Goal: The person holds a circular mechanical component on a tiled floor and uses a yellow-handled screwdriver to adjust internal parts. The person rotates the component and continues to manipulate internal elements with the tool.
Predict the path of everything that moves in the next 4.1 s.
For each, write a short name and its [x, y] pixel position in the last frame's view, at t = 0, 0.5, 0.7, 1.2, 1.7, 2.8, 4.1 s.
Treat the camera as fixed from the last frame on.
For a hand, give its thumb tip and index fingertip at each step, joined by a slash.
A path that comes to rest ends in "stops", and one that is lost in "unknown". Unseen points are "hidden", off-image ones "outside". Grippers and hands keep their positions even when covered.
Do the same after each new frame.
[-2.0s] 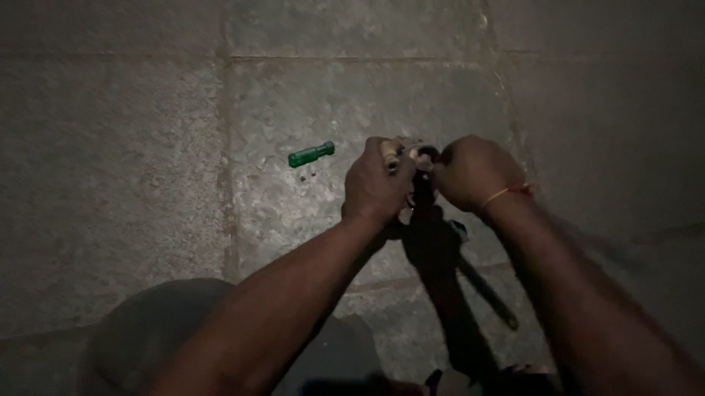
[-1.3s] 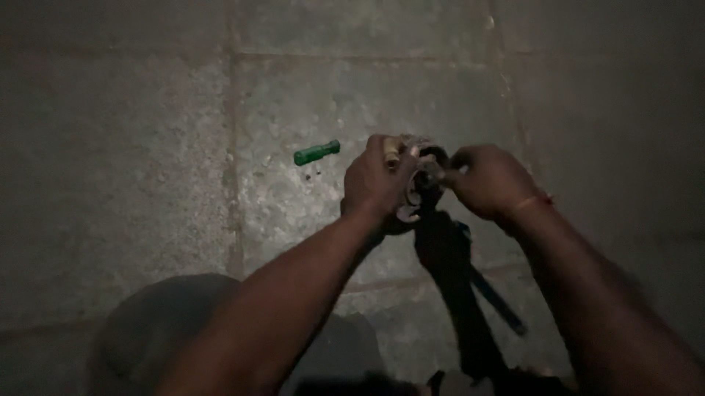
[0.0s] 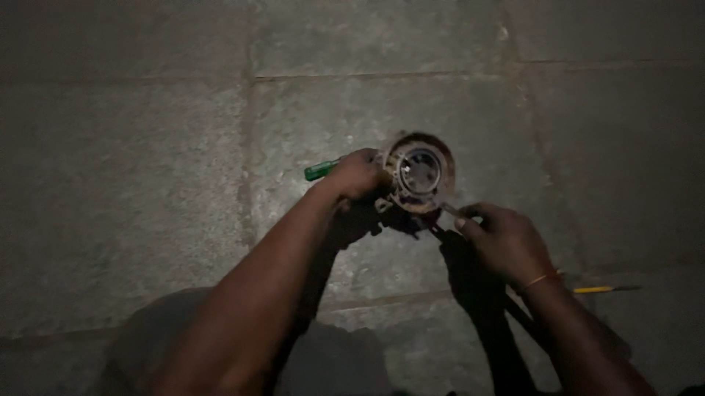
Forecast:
round rusty metal component: [419, 174] [420, 183] [425, 184] [426, 189] [429, 193] [423, 191] [415, 199]
long hacksaw blade: [551, 288] [562, 281] [560, 281] [553, 278] [537, 290] [515, 279] [510, 256]
left hand: [395, 178]/[386, 159] [408, 186]/[388, 171] [412, 198]/[393, 178] [419, 158]/[411, 178] [416, 174]/[411, 196] [393, 160]/[408, 182] [415, 244]/[389, 166]
right hand: [458, 224]/[467, 216] [461, 213]/[470, 204] [460, 212]/[468, 200] [451, 223]/[459, 212] [439, 227]/[454, 227] [425, 208]/[411, 213] [474, 207]/[483, 197]

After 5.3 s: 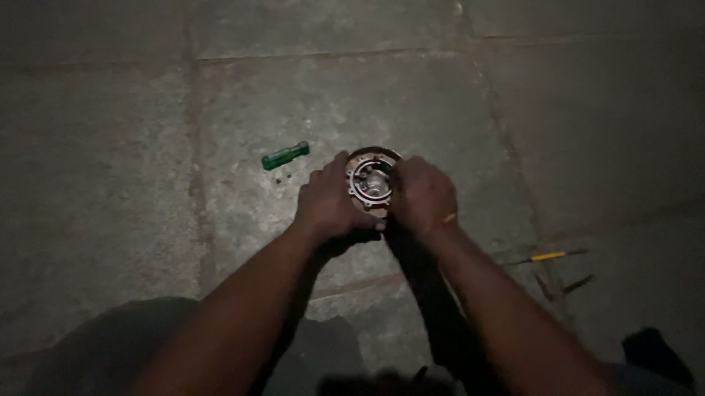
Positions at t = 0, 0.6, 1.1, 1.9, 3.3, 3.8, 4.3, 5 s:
long hacksaw blade: hidden [464, 247] hidden hidden [399, 199] [397, 179] [396, 205] [399, 195]
left hand: [379, 227]/[345, 155] [381, 226]/[344, 150] [382, 222]/[352, 163] [377, 227]/[356, 165] [377, 245]/[352, 155] [380, 237]/[351, 146] [385, 226]/[356, 142] [381, 234]/[356, 143]
right hand: [393, 183]/[398, 178] [397, 193]/[398, 190] [396, 180]/[401, 174] [396, 177]/[400, 175] [403, 192]/[415, 189] [398, 192]/[411, 196] [399, 200]/[411, 197] [405, 171]/[414, 168]

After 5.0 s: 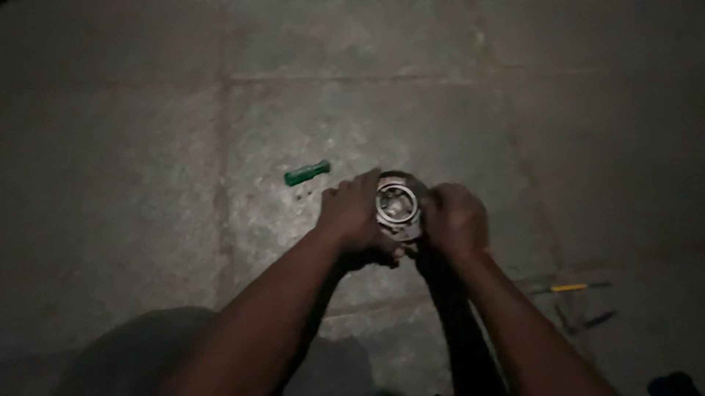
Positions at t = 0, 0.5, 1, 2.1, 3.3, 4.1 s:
round rusty metal component: [398, 206] [394, 207] [390, 204] [366, 204] [369, 191] [371, 187]
long hacksaw blade: [415, 219] [418, 212] [431, 201] [407, 199] [400, 195] [384, 197]
left hand: [397, 257]/[376, 166] [372, 258]/[377, 167] [382, 252]/[368, 176] [346, 241]/[334, 161] [366, 231]/[337, 150] [372, 226]/[347, 164]
right hand: [424, 196]/[432, 193] [419, 215]/[429, 210] [431, 209]/[433, 206] [402, 211]/[408, 212] [396, 209]/[401, 190] [382, 203]/[387, 184]

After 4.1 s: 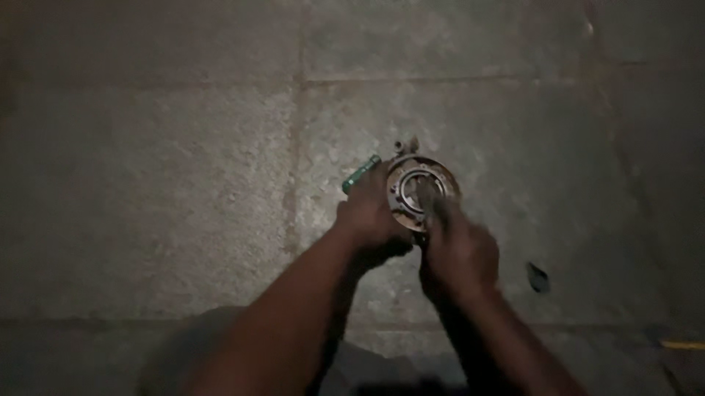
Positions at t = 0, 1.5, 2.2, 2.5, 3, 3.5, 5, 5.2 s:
long hacksaw blade: [434, 207] [486, 287] [479, 295] stops
small black piece: [538, 277] hidden [541, 241] [492, 237] [495, 238] [499, 239] hidden hidden
short dark metal strip: outside outside outside outside outside hidden [497, 191] [480, 183]
left hand: [418, 236]/[398, 167] [412, 232]/[399, 161] [413, 241]/[398, 159] [418, 244]/[402, 166] [418, 245]/[404, 170] [424, 244]/[416, 172] [419, 251]/[402, 168] [416, 250]/[397, 167]
right hand: [432, 213]/[440, 192] [487, 230]/[500, 218] [541, 229]/[544, 228] [498, 231]/[493, 216] [494, 231]/[493, 224] [704, 340]/outside [523, 169]/[510, 172] [497, 169]/[495, 176]

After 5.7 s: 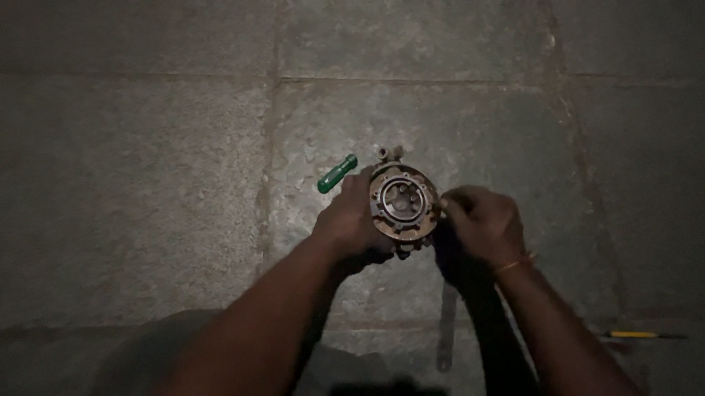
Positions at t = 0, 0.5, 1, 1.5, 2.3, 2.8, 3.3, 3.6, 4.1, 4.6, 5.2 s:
short dark metal strip: [439, 208] [433, 200] [435, 198] [438, 214] [435, 216] [430, 231] [425, 229] [422, 237] [407, 234] [422, 233] [423, 227]
right hand: [443, 198]/[450, 193] [442, 203]/[448, 195] [450, 195]/[453, 187] [447, 207]/[453, 201] [450, 211]/[459, 208] [439, 223]/[446, 215] [436, 227]/[443, 217] [430, 229]/[434, 221] [416, 236]/[423, 226] [438, 231]/[444, 236] [430, 218]/[442, 220]

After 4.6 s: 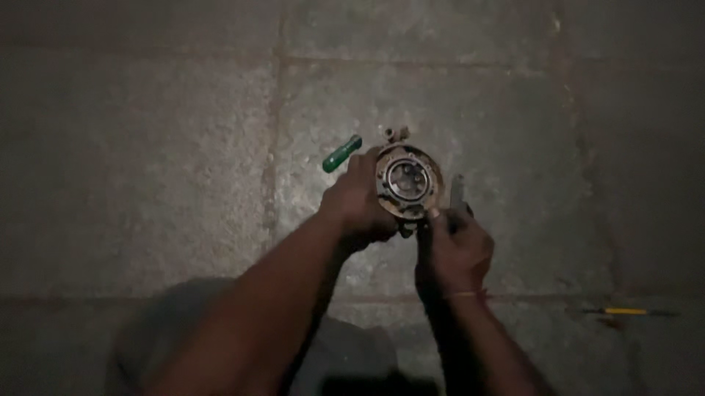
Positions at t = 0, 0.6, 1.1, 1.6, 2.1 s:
short dark metal strip: [427, 209] [429, 203] [419, 203] [396, 195] [403, 214]
right hand: [442, 210]/[447, 216] [434, 197]/[445, 200] [422, 205]/[429, 203] [403, 201]/[410, 192] [408, 218]/[413, 209]

